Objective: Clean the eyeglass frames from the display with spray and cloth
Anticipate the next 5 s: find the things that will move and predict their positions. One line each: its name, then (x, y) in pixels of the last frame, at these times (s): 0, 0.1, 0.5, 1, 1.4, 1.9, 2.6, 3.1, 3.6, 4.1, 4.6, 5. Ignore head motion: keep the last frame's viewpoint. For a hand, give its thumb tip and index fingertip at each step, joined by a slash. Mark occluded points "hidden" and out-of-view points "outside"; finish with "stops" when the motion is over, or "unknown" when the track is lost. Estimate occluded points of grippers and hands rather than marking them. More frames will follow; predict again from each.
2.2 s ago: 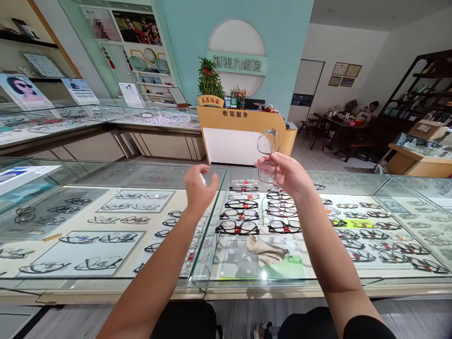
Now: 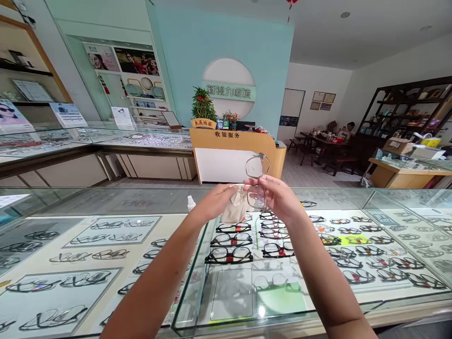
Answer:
clear-framed eyeglasses: (257, 181) (255, 182) (252, 186) (250, 186) (250, 188) (248, 189) stops
beige cleaning cloth: (235, 204) (235, 204) (226, 191) (233, 183) (239, 180) (243, 179) (241, 183) stops
left hand: (240, 185)/(241, 196) (241, 186)/(241, 196) (230, 172)/(230, 184) (232, 172)/(229, 178) (234, 173)/(238, 180) (244, 179)/(243, 185) (248, 184)/(242, 185) (240, 184)/(240, 182) (239, 178)/(239, 186) (239, 177)/(238, 184) (238, 177)/(238, 185) (246, 183)/(242, 183)
right hand: (259, 179)/(259, 185) (257, 180)/(256, 186) (251, 185)/(251, 191) (250, 185)/(251, 190) (249, 185)/(249, 192) (248, 188)/(247, 195) (245, 193)/(241, 201) (246, 192)/(247, 200) (246, 193)/(244, 199) (244, 195)/(242, 203) stops

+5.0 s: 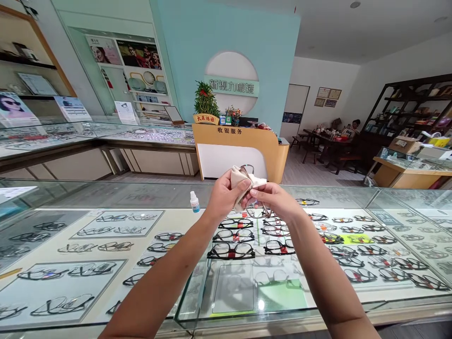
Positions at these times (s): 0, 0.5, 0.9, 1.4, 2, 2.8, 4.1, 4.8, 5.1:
clear-framed eyeglasses: (251, 189) (250, 189) (252, 187) (258, 182) (266, 172) (265, 174) (264, 174) (259, 175) (257, 176)
beige cleaning cloth: (243, 182) (243, 182) (245, 179) (242, 182) (257, 201) (251, 196) (251, 202) (252, 205) (251, 207)
left hand: (250, 180)/(245, 180) (248, 180)/(244, 180) (250, 182)/(247, 180) (240, 170)/(243, 175) (262, 187)/(263, 193) (262, 185)/(253, 189) (258, 182)/(254, 192) (257, 181)/(261, 185) (259, 182)/(259, 188)
right hand: (248, 192)/(245, 199) (248, 192)/(245, 200) (252, 189)/(249, 195) (259, 179)/(257, 187) (269, 170)/(266, 177) (263, 173)/(261, 179) (263, 172)/(261, 179) (259, 175)/(257, 181) (257, 176)/(255, 183)

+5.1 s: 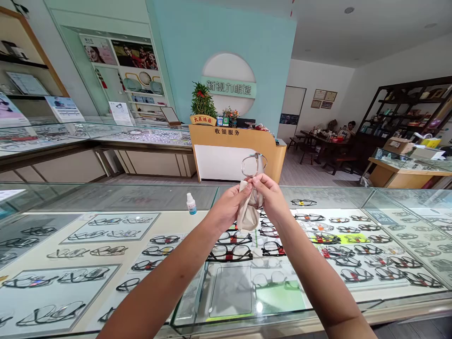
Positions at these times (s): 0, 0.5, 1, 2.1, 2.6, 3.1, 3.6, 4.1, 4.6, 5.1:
clear-framed eyeglasses: (254, 177) (256, 175) (255, 176) (256, 175) (254, 176) (255, 176) (255, 175) (257, 175) (270, 172) (261, 176)
beige cleaning cloth: (248, 208) (248, 207) (247, 203) (247, 204) (248, 203) (246, 205) (248, 205) (250, 203) (230, 193) (221, 179)
left hand: (256, 183)/(256, 189) (261, 197)/(259, 184) (258, 185)/(259, 181) (254, 188)/(260, 183) (257, 186)/(258, 182) (257, 187)/(258, 184) (263, 199)/(260, 186) (254, 182)/(258, 183) (237, 170)/(234, 180) (232, 176)/(230, 168)
right hand: (253, 177)/(252, 185) (257, 175)/(255, 182) (254, 176)/(253, 184) (259, 175)/(257, 182) (255, 177)/(254, 184) (256, 178)/(256, 186) (258, 175)/(257, 182) (259, 176)/(257, 183) (275, 168)/(271, 176) (264, 177)/(263, 184)

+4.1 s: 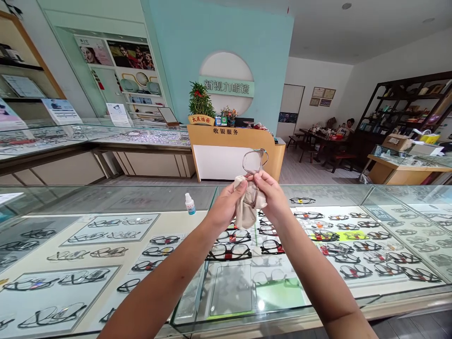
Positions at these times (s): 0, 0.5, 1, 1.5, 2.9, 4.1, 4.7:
clear-framed eyeglasses: (254, 174) (266, 170) (257, 175) (252, 187) (242, 170) stops
beige cleaning cloth: (246, 202) (226, 192) (218, 179) (221, 191) (207, 178) (214, 175) (212, 176)
left hand: (250, 181)/(255, 182) (233, 170)/(231, 180) (228, 175)/(226, 167) (249, 198)/(242, 171) (237, 178)/(215, 160) (236, 177)/(219, 154) (236, 177)/(215, 155)
right hand: (255, 175)/(254, 182) (271, 167)/(267, 175) (260, 176)/(260, 183) (257, 186)/(258, 196) (261, 178)/(262, 159) (262, 179)/(271, 158) (261, 178)/(269, 158)

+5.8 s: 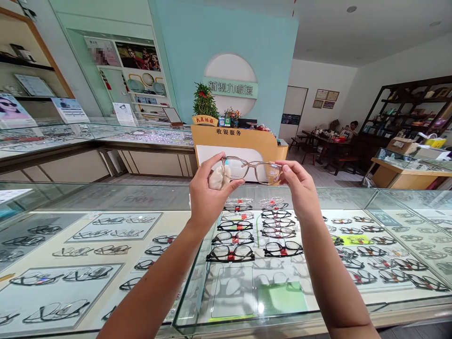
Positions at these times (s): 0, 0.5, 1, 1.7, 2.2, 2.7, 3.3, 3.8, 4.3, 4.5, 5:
clear-framed eyeglasses: (251, 169) (254, 170) (256, 171) (254, 170) (254, 171) (252, 172) (259, 183) (259, 186) (259, 177) (259, 179) (272, 207)
beige cleaning cloth: (219, 176) (220, 177) (223, 179) (222, 179) (223, 178) (220, 179) (234, 188) (233, 184) (229, 182) (236, 191) (219, 225)
left hand: (243, 179)/(224, 155) (245, 180)/(227, 155) (246, 181)/(229, 156) (245, 179)/(226, 154) (245, 180)/(230, 156) (243, 180)/(229, 155) (255, 194)/(249, 166) (252, 193)/(239, 157) (249, 184)/(238, 177) (254, 189)/(244, 194) (226, 222)/(224, 217)
right hand: (283, 166)/(275, 165) (285, 167)/(276, 167) (284, 171)/(277, 169) (284, 169)/(276, 168) (283, 168)/(276, 168) (281, 173)/(272, 170) (263, 187)/(262, 192) (260, 187)/(258, 194) (262, 180)/(258, 183) (263, 178)/(260, 181) (278, 207)/(274, 210)

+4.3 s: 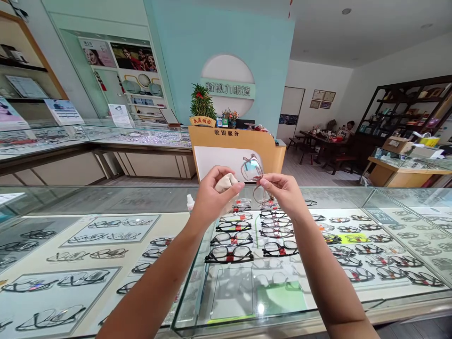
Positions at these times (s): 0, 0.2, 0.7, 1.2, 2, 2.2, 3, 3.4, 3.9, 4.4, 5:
clear-framed eyeglasses: (256, 178) (256, 180) (270, 208) (269, 253) (280, 268) (280, 263) (288, 206) (283, 190) (319, 201) (314, 210) (315, 202)
beige cleaning cloth: (225, 183) (232, 192) (216, 226) (198, 253) (150, 323) (150, 323) (150, 323) hidden hidden hidden hidden
left hand: (246, 184)/(235, 178) (251, 190)/(242, 195) (224, 223)/(222, 218) unknown
right hand: (259, 181)/(256, 183) (260, 178)/(258, 181) (275, 207)/(271, 210) (273, 254)/(269, 254) (286, 267)/(282, 265) (289, 265)/(283, 264) (297, 201)/(295, 212) (286, 184)/(286, 192) (314, 195)/(315, 198) (312, 198)/(308, 201) (316, 189)/(313, 193)

